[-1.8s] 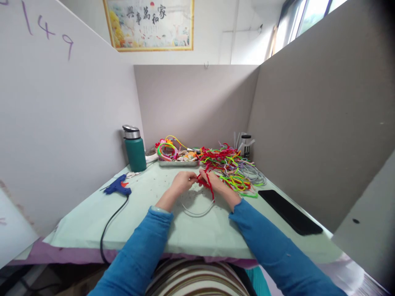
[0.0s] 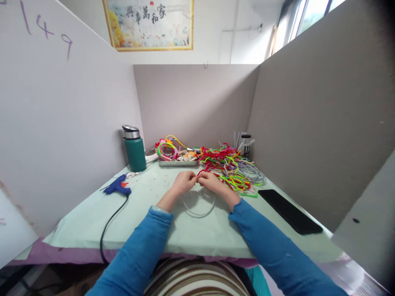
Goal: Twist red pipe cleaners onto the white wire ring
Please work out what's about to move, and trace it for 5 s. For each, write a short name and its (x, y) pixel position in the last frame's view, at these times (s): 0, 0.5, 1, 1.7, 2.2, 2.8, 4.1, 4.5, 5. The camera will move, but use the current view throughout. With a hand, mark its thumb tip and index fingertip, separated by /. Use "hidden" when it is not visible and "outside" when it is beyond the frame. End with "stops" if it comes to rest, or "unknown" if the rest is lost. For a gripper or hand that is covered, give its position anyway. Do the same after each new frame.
red pipe cleaner: (201, 172) (199, 172) (198, 174) (198, 176) (197, 182) (201, 190) (208, 188) (204, 187) (209, 183)
right hand: (200, 181)/(201, 184) (197, 181)/(198, 184) (197, 181)/(198, 185) (199, 178)/(199, 180) (198, 177)/(199, 179) (198, 178)/(197, 178) (198, 177)/(198, 179) (196, 178)/(194, 175) (200, 172)/(199, 178)

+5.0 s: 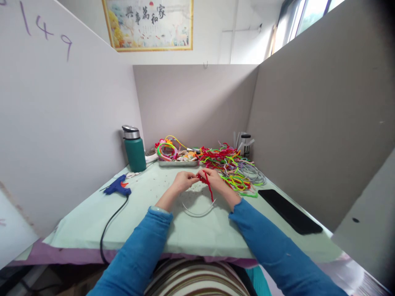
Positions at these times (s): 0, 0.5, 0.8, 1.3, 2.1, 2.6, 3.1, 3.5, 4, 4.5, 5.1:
red pipe cleaner: (209, 183) (207, 183) (207, 184) (207, 184) (203, 180) (200, 178) (197, 182) (196, 181) (197, 180) (196, 184) (195, 184)
left hand: (200, 179)/(198, 182) (202, 181)/(201, 182) (201, 180)/(202, 177) (201, 180)/(201, 182) (198, 176)/(197, 178) (196, 173)/(197, 172) (195, 173)/(196, 175) (192, 173)/(192, 174) (194, 174)/(194, 174) (194, 174)/(197, 172) (197, 169)/(198, 179)

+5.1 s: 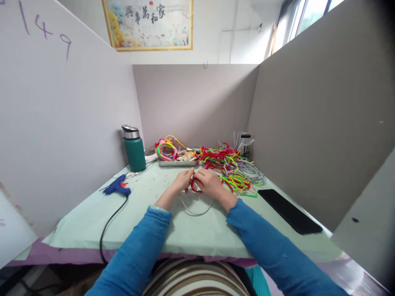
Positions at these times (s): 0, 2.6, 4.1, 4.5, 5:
red pipe cleaner: (194, 184) (193, 177) (189, 165) stops
left hand: (196, 169)/(198, 179) (198, 177)/(197, 182) (194, 176)/(193, 180) stops

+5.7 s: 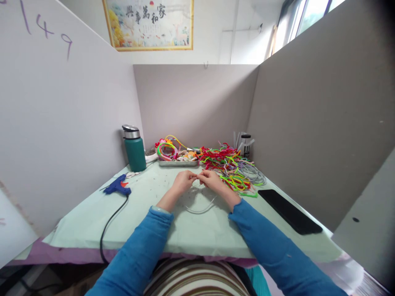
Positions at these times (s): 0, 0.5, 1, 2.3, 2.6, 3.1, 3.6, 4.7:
red pipe cleaner: (197, 176) (197, 178) (196, 181) (193, 184) (194, 185) (194, 184) (196, 185) (187, 169)

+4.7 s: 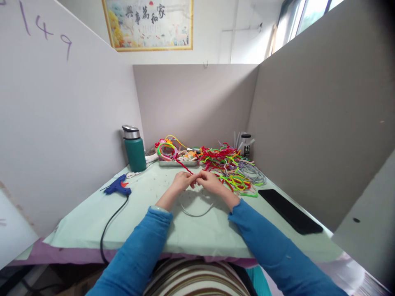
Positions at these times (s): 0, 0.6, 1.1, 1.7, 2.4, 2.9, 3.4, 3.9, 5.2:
red pipe cleaner: (187, 169) (186, 169) (186, 168) (195, 177) (197, 178) (194, 183) (192, 189) (191, 190) (189, 168)
left hand: (199, 174)/(196, 185) (195, 175)/(193, 180) (196, 178)/(198, 176) (196, 178)/(197, 181) (197, 177)/(196, 181) (197, 178)/(197, 183) (196, 183)/(196, 183) (197, 179)/(197, 182) (195, 176)/(195, 181)

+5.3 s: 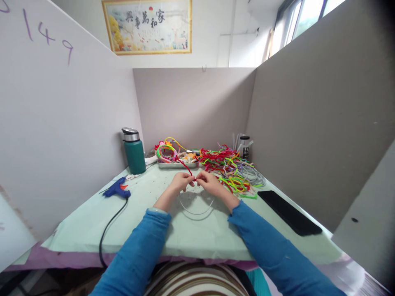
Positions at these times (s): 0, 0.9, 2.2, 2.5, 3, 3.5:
red pipe cleaner: (188, 169) (188, 169) (191, 166) (191, 173) (196, 178) (194, 184)
left hand: (195, 177)/(194, 183) (195, 177)/(191, 185) (195, 178)/(198, 176) (196, 180)/(198, 179) stops

